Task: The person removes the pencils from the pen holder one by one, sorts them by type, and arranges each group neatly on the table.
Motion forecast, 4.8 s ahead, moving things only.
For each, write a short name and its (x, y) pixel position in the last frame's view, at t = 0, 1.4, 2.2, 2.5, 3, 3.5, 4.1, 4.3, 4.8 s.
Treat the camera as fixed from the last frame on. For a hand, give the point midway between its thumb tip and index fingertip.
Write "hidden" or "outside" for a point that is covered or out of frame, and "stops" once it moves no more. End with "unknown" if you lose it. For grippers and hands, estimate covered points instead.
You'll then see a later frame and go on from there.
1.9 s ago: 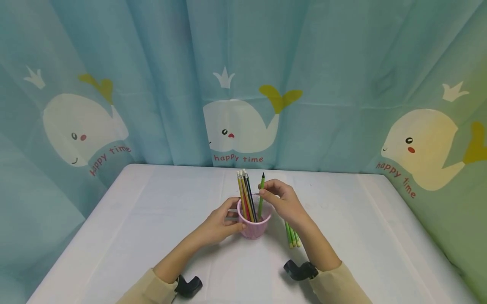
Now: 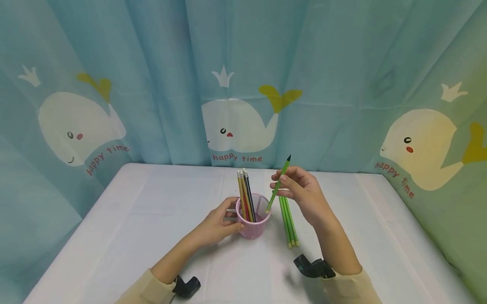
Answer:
green pencil: (279, 183) (290, 183) (297, 193) (299, 198) (299, 208) (298, 216) (293, 221) stops
right hand: (279, 178) (291, 175) (296, 182) (297, 185) (295, 193) (293, 202) (284, 193) (269, 188) (248, 192)

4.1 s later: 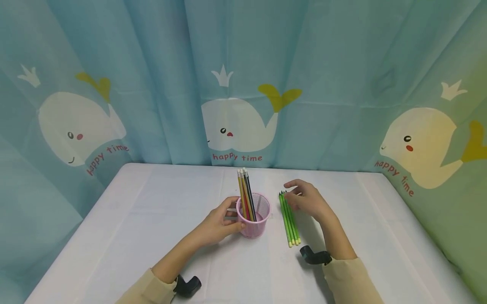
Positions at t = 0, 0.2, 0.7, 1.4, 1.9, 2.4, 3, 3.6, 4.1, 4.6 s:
green pencil: hidden hidden (254, 202) (259, 197) (264, 191) (271, 186) (277, 184) (284, 181) (292, 180) (296, 183)
right hand: (284, 192) (269, 187) (248, 191) (258, 190) (266, 184) (274, 179) (280, 174) (286, 171) (293, 169) (296, 170)

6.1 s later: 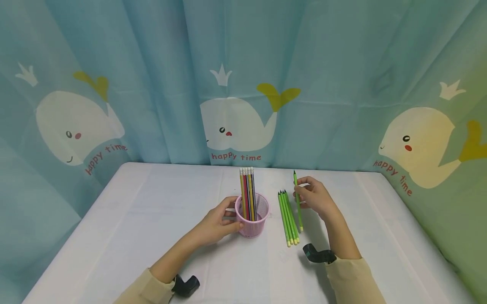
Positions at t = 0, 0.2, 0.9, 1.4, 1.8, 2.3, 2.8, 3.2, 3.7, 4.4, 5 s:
green pencil: (298, 201) (298, 204) (298, 213) (295, 217) (299, 235) stops
yellow striped pencil: (242, 195) (242, 195) (242, 195) (242, 195) (242, 195) (242, 195) (242, 195) (242, 195) (244, 191) (241, 190) (237, 186)
right hand: (296, 185) (295, 187) (294, 198) (292, 200) (291, 195) (269, 202) (258, 207) (254, 209) stops

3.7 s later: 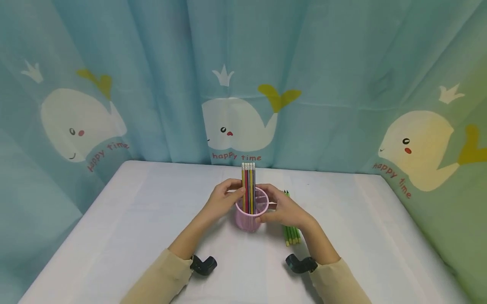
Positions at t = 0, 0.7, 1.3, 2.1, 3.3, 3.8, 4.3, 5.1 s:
yellow striped pencil: (243, 190) (241, 189) (237, 185) (222, 173) (203, 179) (198, 184) (196, 192) (191, 198)
left hand: (243, 187) (243, 189) (239, 182) (222, 166) (207, 170) (202, 175) (200, 180) (196, 188)

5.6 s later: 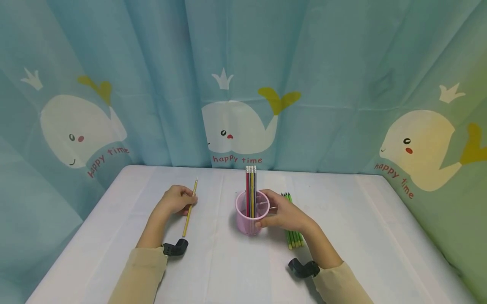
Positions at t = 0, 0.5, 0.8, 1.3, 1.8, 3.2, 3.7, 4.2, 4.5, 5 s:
yellow striped pencil: (190, 208) (192, 211) (189, 219) stops
red striped pencil: (247, 193) (247, 193) (247, 193) (247, 193) (247, 193) (239, 190) (229, 182) (210, 177) (208, 177) (212, 183)
left hand: (194, 199) (194, 198) (197, 190) (217, 181) (237, 188) (235, 182) (223, 172) (212, 165) stops

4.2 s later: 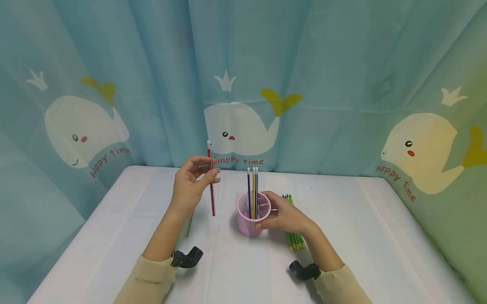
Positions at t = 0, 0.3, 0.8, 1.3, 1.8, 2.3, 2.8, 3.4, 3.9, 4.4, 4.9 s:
red striped pencil: (212, 178) (210, 178) (214, 184) (210, 192) (210, 201) (205, 204) (184, 205) (191, 212) stops
left hand: (214, 166) (213, 168) (213, 166) (211, 173) (213, 181) (208, 185) (188, 185) (191, 191) (213, 182) (232, 179) (249, 184)

